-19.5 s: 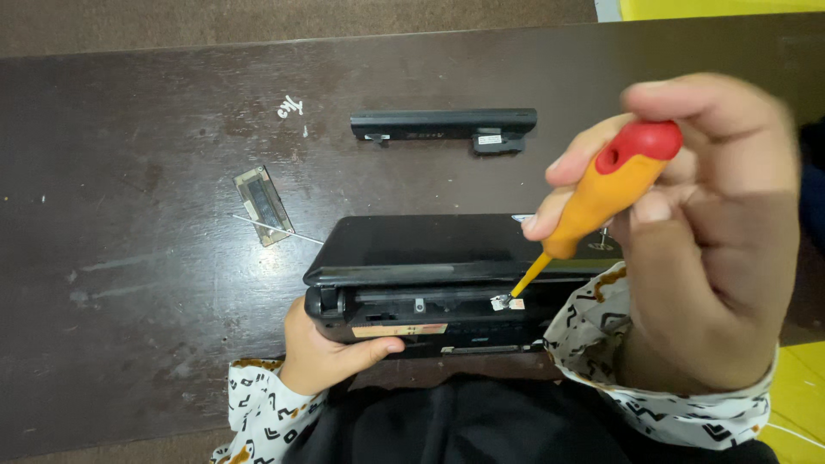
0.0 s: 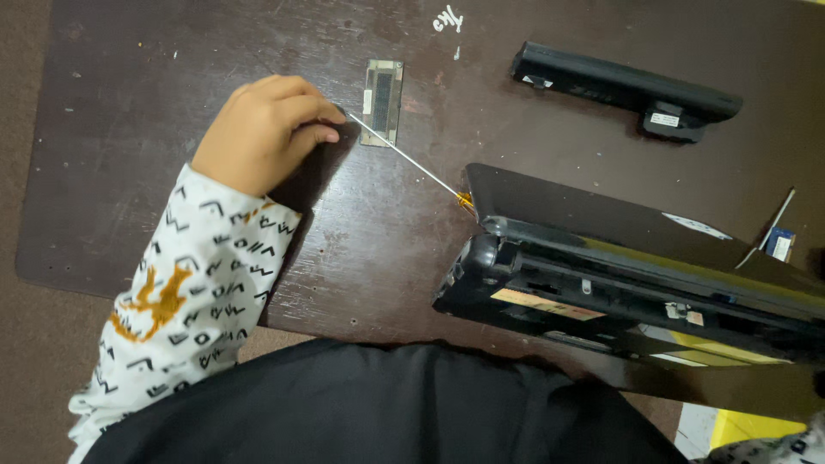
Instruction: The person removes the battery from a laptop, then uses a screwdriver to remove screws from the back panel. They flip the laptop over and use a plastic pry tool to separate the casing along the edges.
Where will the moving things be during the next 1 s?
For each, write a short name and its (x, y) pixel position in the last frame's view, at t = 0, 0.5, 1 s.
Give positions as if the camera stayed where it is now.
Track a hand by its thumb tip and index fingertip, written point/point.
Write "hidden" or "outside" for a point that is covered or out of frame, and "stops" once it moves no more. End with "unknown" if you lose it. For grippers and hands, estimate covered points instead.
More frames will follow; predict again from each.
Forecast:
left hand: (338, 130)/(338, 119) (467, 282)/(445, 215) (439, 318)/(428, 244)

